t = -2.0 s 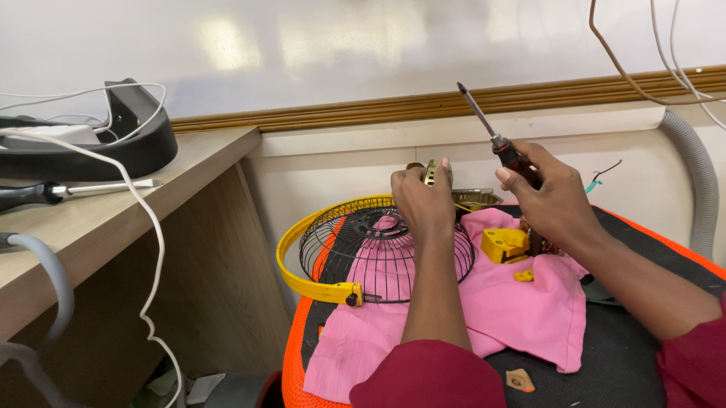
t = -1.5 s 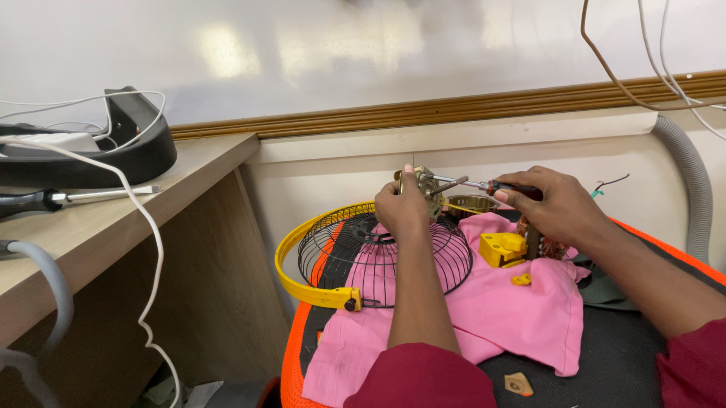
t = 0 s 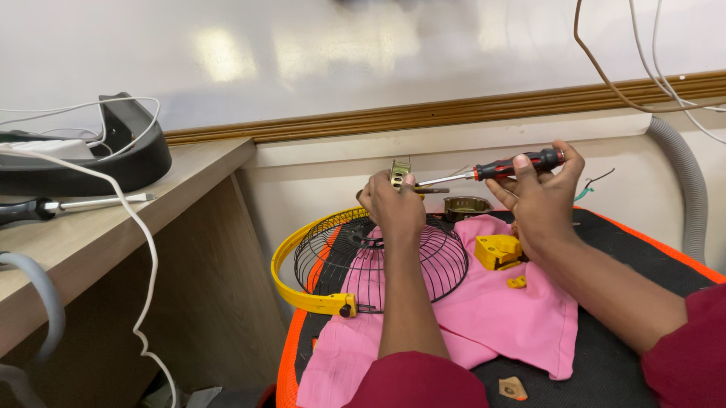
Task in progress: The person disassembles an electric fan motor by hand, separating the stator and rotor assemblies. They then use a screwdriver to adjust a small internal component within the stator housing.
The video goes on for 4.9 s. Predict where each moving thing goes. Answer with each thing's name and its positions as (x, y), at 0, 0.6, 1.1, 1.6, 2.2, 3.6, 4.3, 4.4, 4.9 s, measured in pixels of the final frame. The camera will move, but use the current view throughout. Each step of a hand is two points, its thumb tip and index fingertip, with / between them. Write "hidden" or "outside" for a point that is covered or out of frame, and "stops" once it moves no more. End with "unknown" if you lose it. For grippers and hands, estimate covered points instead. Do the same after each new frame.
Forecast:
red and black screwdriver: (490, 171) (485, 173) (484, 176) (481, 176) (472, 164) (473, 176) (477, 179) (475, 181) (469, 180)
left hand: (411, 178)/(395, 177) (389, 179)/(382, 181) (390, 178)/(384, 180) (393, 179)/(385, 180) (391, 172)/(386, 177) (395, 174)/(391, 179) (401, 174)/(395, 178) (398, 175)/(394, 180) (391, 173)/(386, 177)
right hand: (520, 161)/(552, 144) (518, 166)/(542, 158) (515, 167)/(538, 159) (511, 167)/(535, 157) (516, 146)/(526, 141) (522, 165)/(517, 168) (528, 169)/(521, 171) (533, 166)/(520, 168) (521, 173)/(513, 180)

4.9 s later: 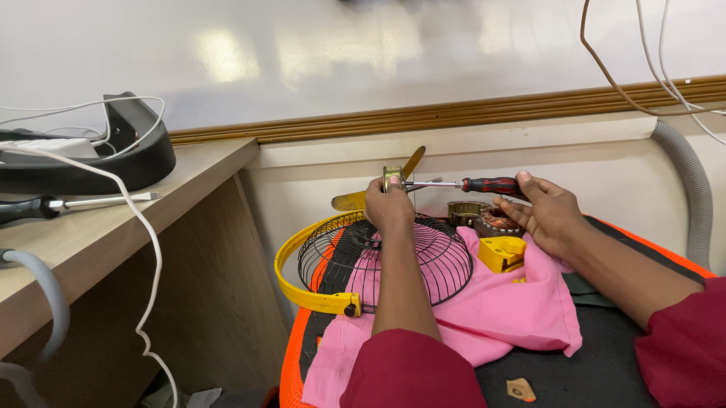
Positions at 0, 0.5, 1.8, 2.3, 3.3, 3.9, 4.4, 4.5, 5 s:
right hand: (524, 178)/(515, 184) (529, 174)/(524, 168) (526, 179)/(524, 175) (527, 175)/(524, 174) (508, 166)/(517, 164) (515, 165)/(541, 157) (513, 167)/(529, 158) (519, 166)/(534, 162) (517, 166)/(539, 155)

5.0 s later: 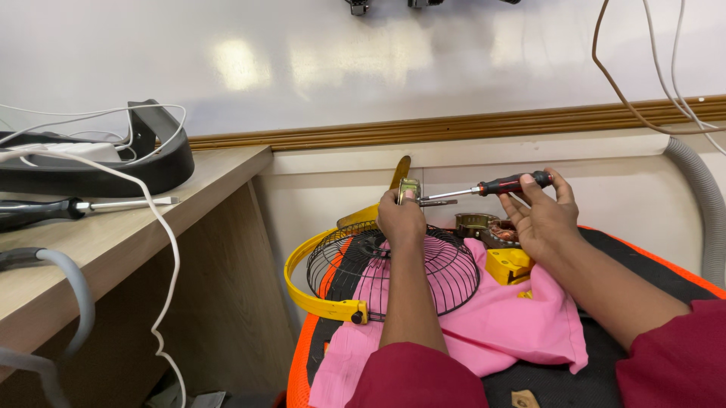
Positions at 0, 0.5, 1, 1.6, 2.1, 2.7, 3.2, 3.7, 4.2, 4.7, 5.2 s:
right hand: (525, 180)/(547, 169) (530, 181)/(549, 170) (532, 186)/(540, 181) (529, 188)/(543, 179) (525, 196)/(538, 187) (527, 193)/(531, 190) (520, 187)/(530, 188) (526, 185)/(530, 183) (524, 189)/(533, 182) (522, 189)/(524, 188) (526, 189)/(539, 182)

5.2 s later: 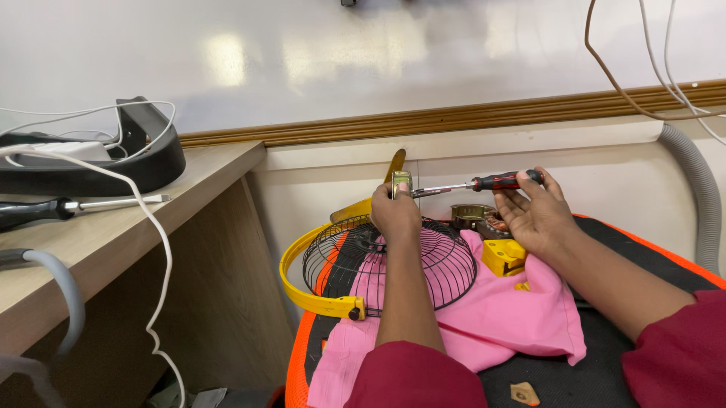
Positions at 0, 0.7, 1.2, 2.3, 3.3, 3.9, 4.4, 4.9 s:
right hand: (523, 180)/(535, 172) (523, 179)/(528, 177) (522, 178)/(539, 168) (527, 174)/(527, 177) (524, 183)/(525, 186) (520, 180)/(518, 183) (527, 174)/(527, 174) (525, 179)/(526, 180)

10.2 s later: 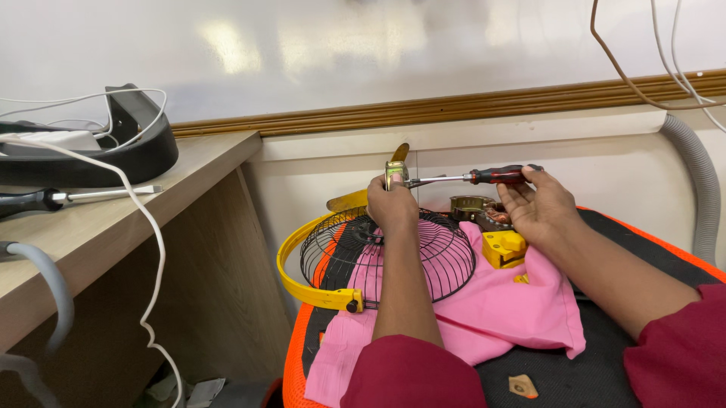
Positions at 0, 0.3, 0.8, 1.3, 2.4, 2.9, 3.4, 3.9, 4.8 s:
right hand: (528, 167)/(526, 170) (524, 170)/(525, 173) (527, 171)/(542, 161) (521, 177)/(531, 164) (522, 177)/(538, 166) (519, 179)/(550, 158) (527, 163)/(520, 182) (535, 165)/(529, 179) (532, 172)/(524, 185)

